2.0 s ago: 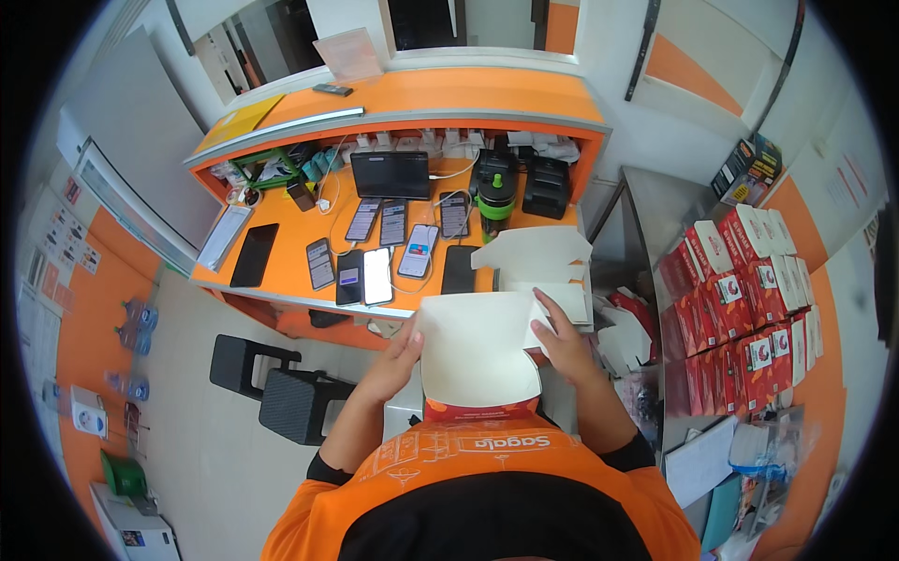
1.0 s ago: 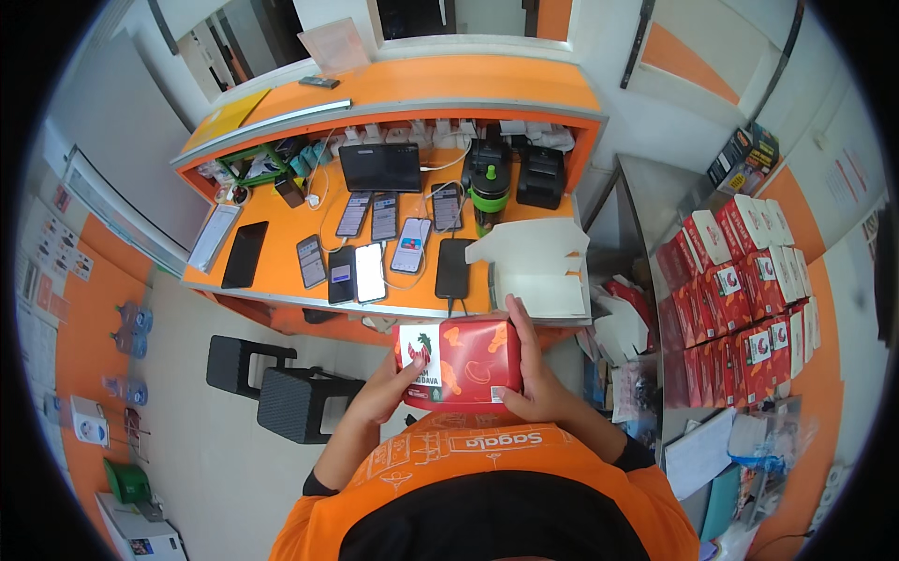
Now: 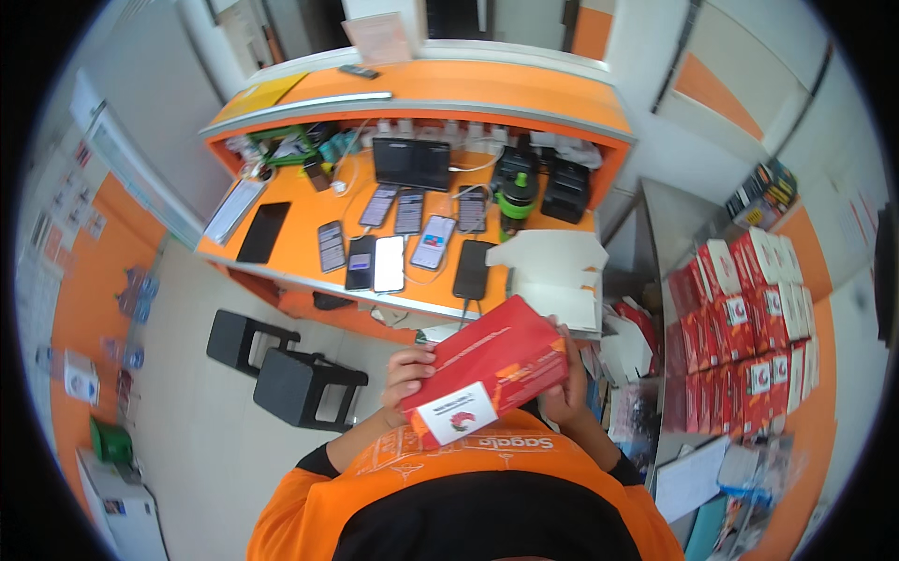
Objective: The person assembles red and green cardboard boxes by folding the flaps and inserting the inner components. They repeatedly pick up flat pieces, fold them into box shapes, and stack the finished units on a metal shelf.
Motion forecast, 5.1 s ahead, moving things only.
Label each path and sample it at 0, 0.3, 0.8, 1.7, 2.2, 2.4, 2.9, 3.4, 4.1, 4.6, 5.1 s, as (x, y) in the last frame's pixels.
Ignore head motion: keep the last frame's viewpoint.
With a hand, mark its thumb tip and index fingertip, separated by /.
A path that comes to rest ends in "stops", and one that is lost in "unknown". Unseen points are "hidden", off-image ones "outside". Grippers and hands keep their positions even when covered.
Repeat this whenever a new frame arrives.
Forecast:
red and green cardboard food box: (486, 372) (498, 379) (477, 359) (468, 363) (478, 363) (482, 365) (481, 360) (483, 390) stops
left hand: (457, 401)/(416, 384) (465, 410)/(420, 387) (444, 380)/(401, 328) (431, 357)/(424, 348) (426, 353)/(441, 357) (434, 357)/(443, 355) (433, 348)/(429, 325) (465, 383)/(474, 369) (461, 381)/(462, 373) (458, 372)/(454, 376) (465, 375)/(450, 377)
right hand: (548, 385)/(557, 322) (535, 389)/(568, 310) (531, 379)/(545, 303) (499, 370)/(531, 316) (517, 358)/(536, 321) (521, 359)/(535, 329) (525, 355)/(532, 327) (507, 380)/(491, 370) (497, 386)/(485, 378) (510, 373)/(502, 375) (509, 372)/(501, 376)

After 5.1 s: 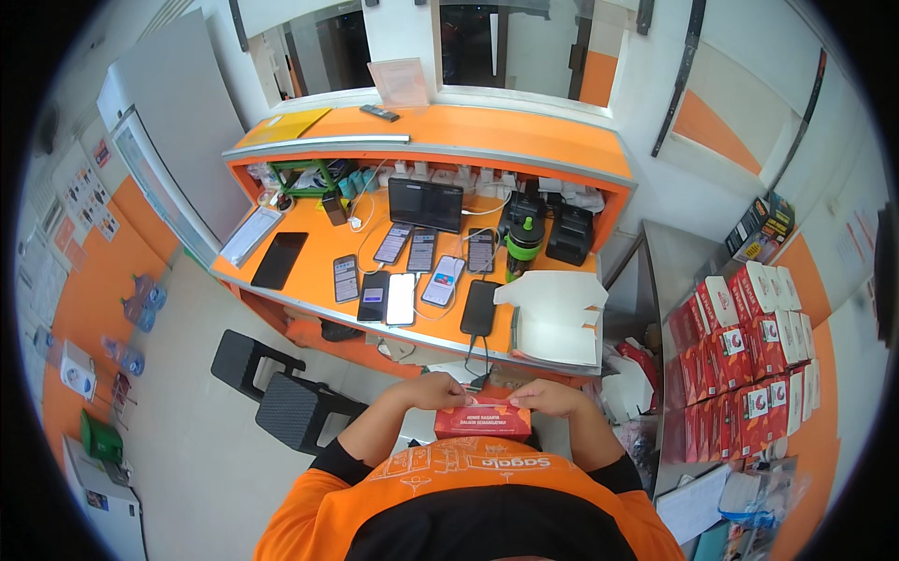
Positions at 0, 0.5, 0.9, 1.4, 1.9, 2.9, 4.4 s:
red and green cardboard food box: (483, 417) (484, 415) (486, 414) (490, 427) (490, 427) (538, 395) (695, 344)
left hand: (469, 405)/(455, 407) (464, 399)/(453, 402) (461, 391)/(452, 394) (466, 417)/(473, 413) (458, 411)/(467, 412) (494, 384)/(484, 388) (656, 314)/(654, 312)
right hand: (512, 404)/(504, 408) (517, 398)/(507, 401) (516, 399)/(506, 400) (522, 418)/(509, 413) (527, 419)/(512, 417) (563, 412)/(563, 383) (659, 407)/(716, 386)

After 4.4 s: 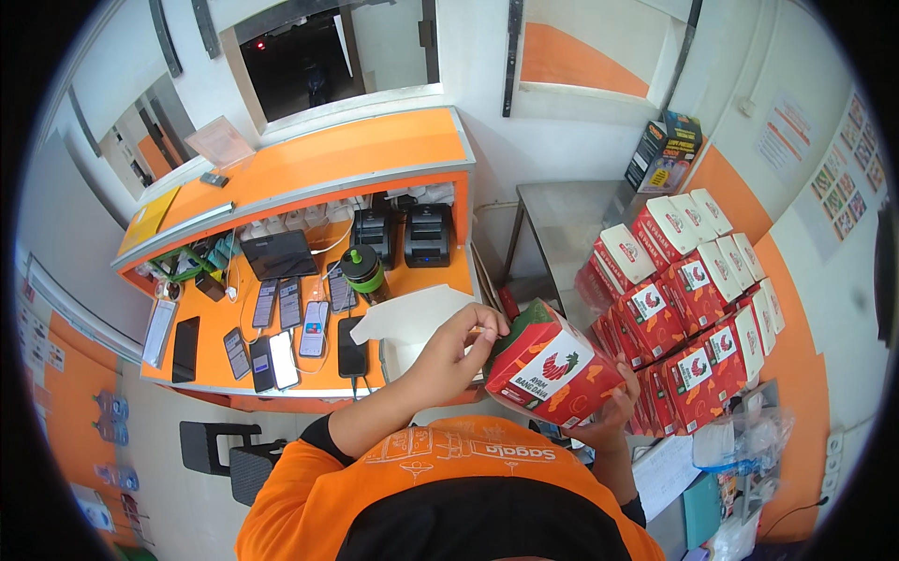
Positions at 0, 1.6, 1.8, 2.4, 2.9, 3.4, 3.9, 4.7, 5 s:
red and green cardboard food box: (553, 370) (672, 312) stops
red and green cardboard food box: (412, 327) (412, 327) (412, 327) (412, 327) (424, 333) (427, 328) (422, 319) (349, 373) (361, 388)
left hand: (497, 337)/(495, 335) (421, 395)/(417, 391) (425, 396)/(421, 391) (418, 396)/(418, 379) (418, 387)/(419, 385) (408, 372)/(408, 369) (457, 391)/(466, 368) (373, 353)/(373, 334) (382, 373)/(381, 352)
right hand: (555, 418)/(616, 390) (646, 338)/(662, 301) (640, 340)/(663, 300) (596, 344)/(618, 299) (464, 387)/(464, 381) (472, 363)/(483, 349) (466, 360)/(482, 320) (416, 419)/(418, 370) (426, 419)/(416, 391)

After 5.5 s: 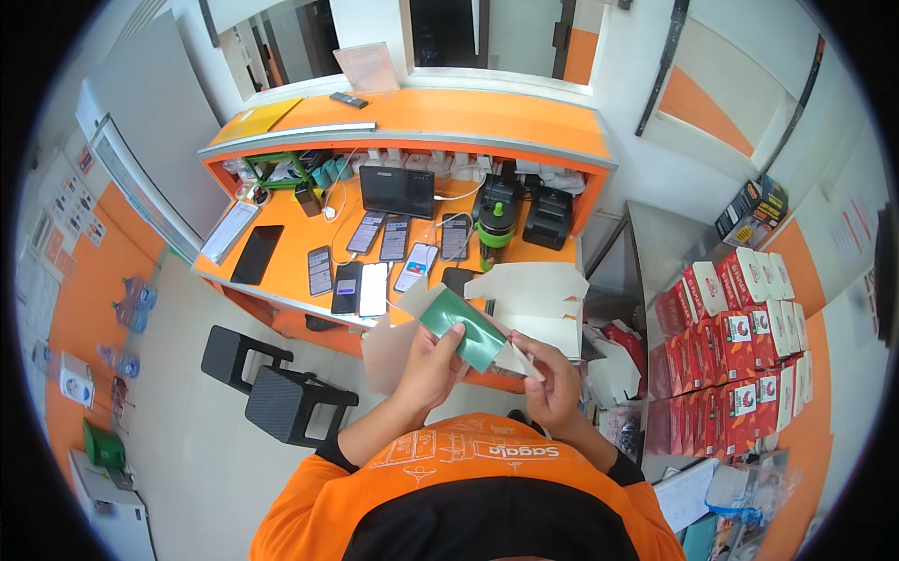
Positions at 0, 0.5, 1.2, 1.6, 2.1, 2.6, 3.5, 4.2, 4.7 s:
red and green cardboard food box: (449, 337) (423, 335) (425, 354) (426, 370) (407, 371) (394, 352) (442, 410) (440, 408) (467, 362)
left hand: (461, 326)/(465, 309) (437, 351)/(442, 338) (447, 361)/(454, 347) (448, 375)/(446, 363) (426, 370)/(430, 349) (430, 368)/(433, 342) (433, 424)/(429, 430) (442, 433)/(437, 433) (454, 391)/(454, 359)
right hand: (518, 380)/(522, 350) (470, 395)/(463, 370) (476, 402)/(467, 372) (476, 401)/(462, 373) (453, 406)/(445, 378) (454, 412)/(458, 365) (442, 421)/(443, 399) (453, 419)/(452, 417) (518, 350)/(515, 327)

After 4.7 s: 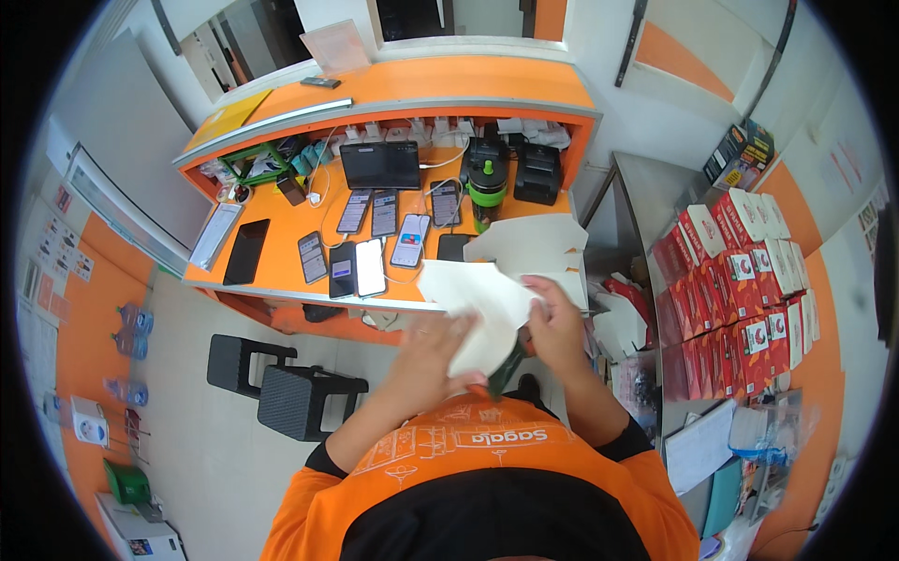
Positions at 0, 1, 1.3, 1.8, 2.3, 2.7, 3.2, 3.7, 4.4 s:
red and green cardboard food box: (480, 323) (467, 356) (440, 354) (454, 353) (476, 370) (487, 386) (482, 384) (474, 341) (487, 355)
left hand: (471, 354)/(466, 321) (421, 326)/(424, 296) (410, 317)/(406, 300) (418, 298)/(427, 308) (405, 348)/(422, 330) (443, 375)/(452, 367) (442, 375)/(430, 365) (453, 353)/(423, 323) (476, 400)/(420, 346)
right hand: (530, 305)/(523, 281) (513, 309)/(504, 292) (527, 297)/(499, 282) (488, 305)/(491, 305) (532, 350)/(509, 331) (531, 387)/(515, 367) (527, 375)/(513, 350) (514, 335)/(520, 289) (543, 361)/(548, 320)

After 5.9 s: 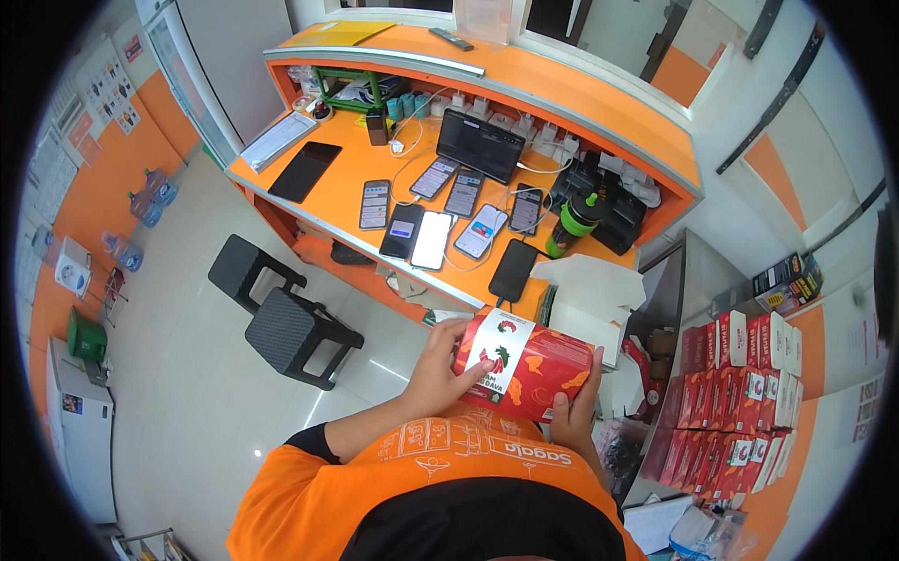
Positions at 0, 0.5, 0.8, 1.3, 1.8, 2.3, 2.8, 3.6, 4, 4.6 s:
red and green cardboard food box: (525, 365) (518, 370) (517, 373) (508, 381) (496, 402) (500, 406) (492, 404) (492, 402) (496, 389) (487, 383)
left hand: (490, 364)/(469, 324) (482, 366)/(467, 346) (479, 367)/(465, 339) (473, 363)/(462, 343) (489, 385)/(499, 378) (492, 391)/(506, 382) (481, 391)/(488, 384) (477, 379)/(477, 376) (485, 367)/(486, 363) (479, 364)/(478, 362)
right hand: (558, 393)/(594, 351) (560, 386)/(594, 344) (555, 389)/(589, 345) (556, 378)/(538, 368) (532, 395)/(515, 380) (535, 398)/(518, 385) (528, 404)/(510, 389) (531, 396)/(514, 388) (533, 382)/(521, 378) (498, 400)/(502, 375)

